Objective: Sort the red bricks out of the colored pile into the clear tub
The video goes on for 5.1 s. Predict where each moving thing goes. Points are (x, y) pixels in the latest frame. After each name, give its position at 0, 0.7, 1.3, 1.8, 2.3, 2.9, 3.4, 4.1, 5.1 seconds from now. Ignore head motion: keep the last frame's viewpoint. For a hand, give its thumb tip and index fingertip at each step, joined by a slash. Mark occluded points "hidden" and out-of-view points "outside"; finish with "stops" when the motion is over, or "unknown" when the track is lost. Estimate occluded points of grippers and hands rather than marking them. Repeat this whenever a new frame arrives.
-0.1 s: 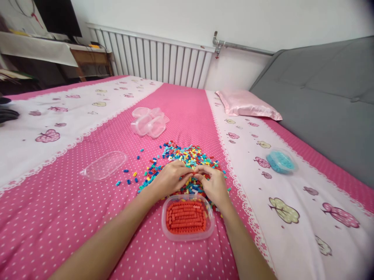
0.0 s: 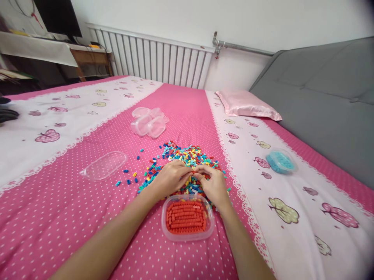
small red brick: hidden hidden (196, 168) (194, 170) (192, 174) (192, 174) (191, 174) (189, 172) hidden
left hand: (192, 174)/(194, 174) (189, 174)/(191, 176) (190, 171)/(193, 171) (191, 173)/(195, 170) (187, 177)/(192, 176) (187, 176)/(191, 175) (188, 176)/(191, 175) (185, 174)/(190, 174) (199, 205)/(199, 212)
right hand: (194, 173)/(193, 173) (193, 172)/(193, 171) (194, 171)/(195, 165) (193, 171)/(195, 169) (192, 175)/(195, 176) (191, 173)/(194, 173) (191, 174)/(194, 176) (193, 172)/(197, 172) (205, 173)/(206, 171)

